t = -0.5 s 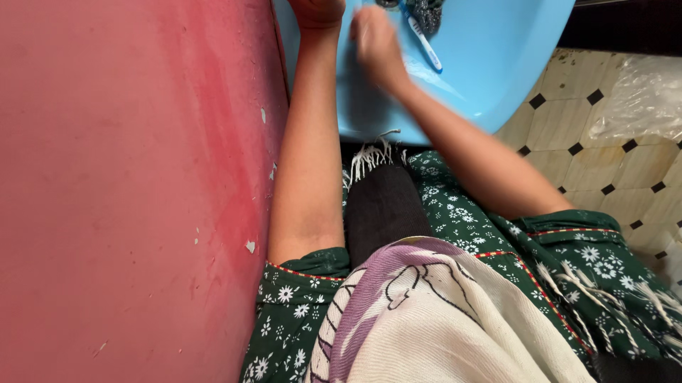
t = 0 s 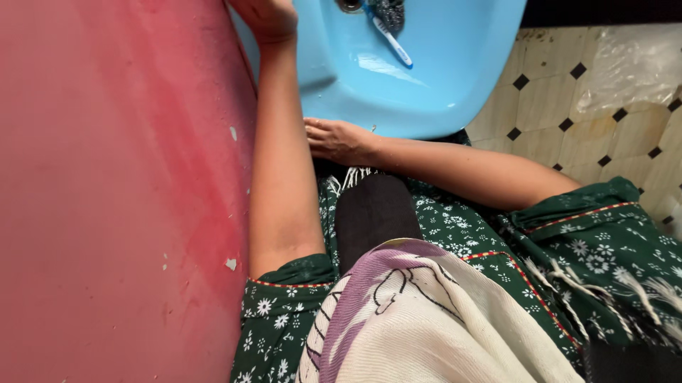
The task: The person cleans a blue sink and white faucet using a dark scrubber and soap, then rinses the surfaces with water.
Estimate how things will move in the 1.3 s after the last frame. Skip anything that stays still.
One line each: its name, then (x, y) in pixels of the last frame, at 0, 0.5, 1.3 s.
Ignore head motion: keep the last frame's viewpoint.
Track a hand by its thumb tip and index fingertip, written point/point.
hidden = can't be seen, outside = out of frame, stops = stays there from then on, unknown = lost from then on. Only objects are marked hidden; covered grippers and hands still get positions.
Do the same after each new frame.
right hand: (323, 153)/(294, 143) (556, 98)/(568, 92) outside

